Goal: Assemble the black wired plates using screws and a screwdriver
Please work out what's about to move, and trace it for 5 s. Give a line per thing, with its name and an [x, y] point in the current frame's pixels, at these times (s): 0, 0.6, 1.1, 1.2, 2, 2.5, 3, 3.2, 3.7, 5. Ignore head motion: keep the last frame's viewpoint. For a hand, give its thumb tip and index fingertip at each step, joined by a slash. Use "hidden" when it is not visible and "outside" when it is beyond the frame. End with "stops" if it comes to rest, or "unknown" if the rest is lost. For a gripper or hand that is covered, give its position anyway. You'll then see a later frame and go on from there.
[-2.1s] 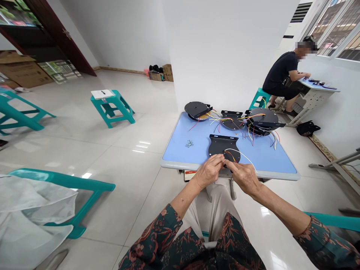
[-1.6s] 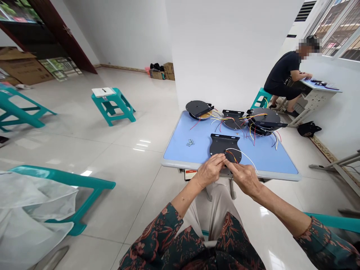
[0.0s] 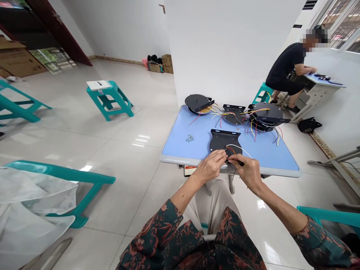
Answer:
black-handled screwdriver: [241, 163] [239, 166] [238, 169] [238, 168] [238, 169] hidden hidden hidden [256, 159] hidden
right hand: [231, 158]/[227, 160] [234, 162]/[225, 162] [232, 161]/[226, 161] [231, 161]/[225, 159] [234, 161]/[227, 161] [235, 161]/[226, 162] [235, 161]/[226, 162] [235, 162]/[227, 163] [244, 152]/[241, 154] [246, 138]/[238, 148]

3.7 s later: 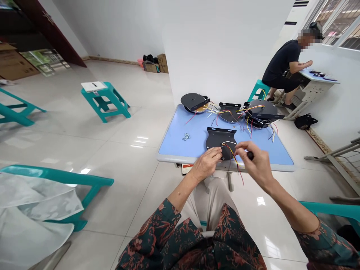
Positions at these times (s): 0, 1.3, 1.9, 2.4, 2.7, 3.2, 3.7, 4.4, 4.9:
black-handled screwdriver: [249, 154] hidden [231, 147] [233, 146] [234, 146] [235, 146] [233, 141] [235, 140] [235, 139]
left hand: [219, 159]/[224, 157] [219, 159]/[223, 157] [219, 159]/[224, 156] [218, 150]/[225, 150] [222, 151]/[227, 153] [224, 158]/[228, 155] [226, 156]/[223, 158] stops
right hand: [237, 148]/[235, 150] [239, 134]/[232, 144] [235, 144]/[228, 148] [226, 151]/[230, 156] [232, 156]/[230, 155] [225, 147]/[236, 150] [231, 141]/[229, 139] stops

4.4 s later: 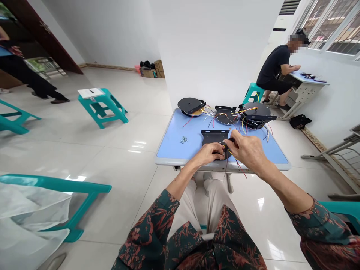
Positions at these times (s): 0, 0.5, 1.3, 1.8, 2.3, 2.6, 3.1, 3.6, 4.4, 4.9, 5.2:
black-handled screwdriver: [231, 141] [231, 140] [231, 143] [230, 143] [228, 142] [230, 142] [236, 139] [242, 125] [242, 132] [239, 136] [237, 138]
left hand: [224, 158]/[222, 157] [223, 158]/[222, 158] [223, 158]/[222, 161] [222, 158]/[224, 156] [223, 159]/[222, 160] [223, 159]/[224, 159] [224, 160]/[226, 156] [221, 166]/[216, 144] [205, 153]/[213, 138] [212, 156]/[218, 140] [209, 157]/[218, 145]
right hand: [227, 140]/[230, 142] [228, 142]/[228, 141] [228, 143]/[230, 144] [228, 144]/[229, 144] [226, 145]/[225, 145] [226, 144]/[228, 147] [234, 139]/[235, 144] [247, 112]/[249, 123] [240, 118]/[239, 127] unknown

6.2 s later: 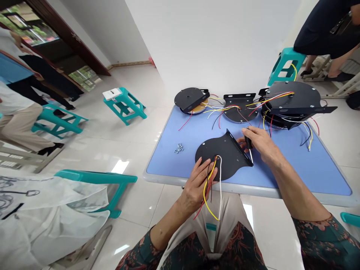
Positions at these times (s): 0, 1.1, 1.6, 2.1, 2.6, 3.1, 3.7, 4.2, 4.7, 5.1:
black-handled screwdriver: [249, 145] [243, 141] [243, 143] [243, 142] [246, 134] hidden hidden hidden hidden hidden
right hand: [240, 131]/[244, 137] [234, 147]/[244, 149] [236, 149]/[244, 149] [233, 148]/[243, 149] [233, 130]/[234, 132] [188, 145]/[186, 146] [187, 139]/[189, 140] [233, 173]/[232, 176] [226, 174]/[223, 176] [227, 173]/[226, 176]

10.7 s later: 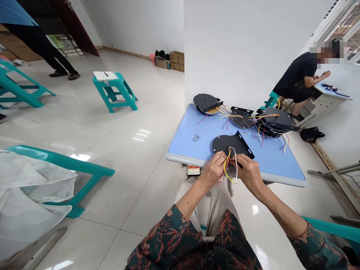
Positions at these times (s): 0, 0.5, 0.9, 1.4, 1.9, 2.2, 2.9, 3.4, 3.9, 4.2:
black-handled screwdriver: [239, 164] [240, 162] [253, 162] [250, 148] [247, 148] [247, 148] [241, 150] hidden hidden hidden
left hand: [227, 164]/[230, 161] [227, 164]/[230, 161] [228, 164]/[232, 161] [228, 165]/[232, 161] [228, 164]/[232, 161] [228, 165]/[232, 161] [228, 165]/[232, 161] [227, 165]/[233, 160] [236, 160]/[235, 162] [236, 158]/[231, 162]
right hand: [233, 160]/[228, 163] [232, 160]/[230, 162] [266, 137]/[257, 144] [254, 134]/[244, 142] [251, 135]/[242, 143] [251, 135]/[242, 143] [247, 140]/[239, 148] [239, 150]/[236, 154] [239, 149]/[239, 152] [242, 150]/[239, 150]

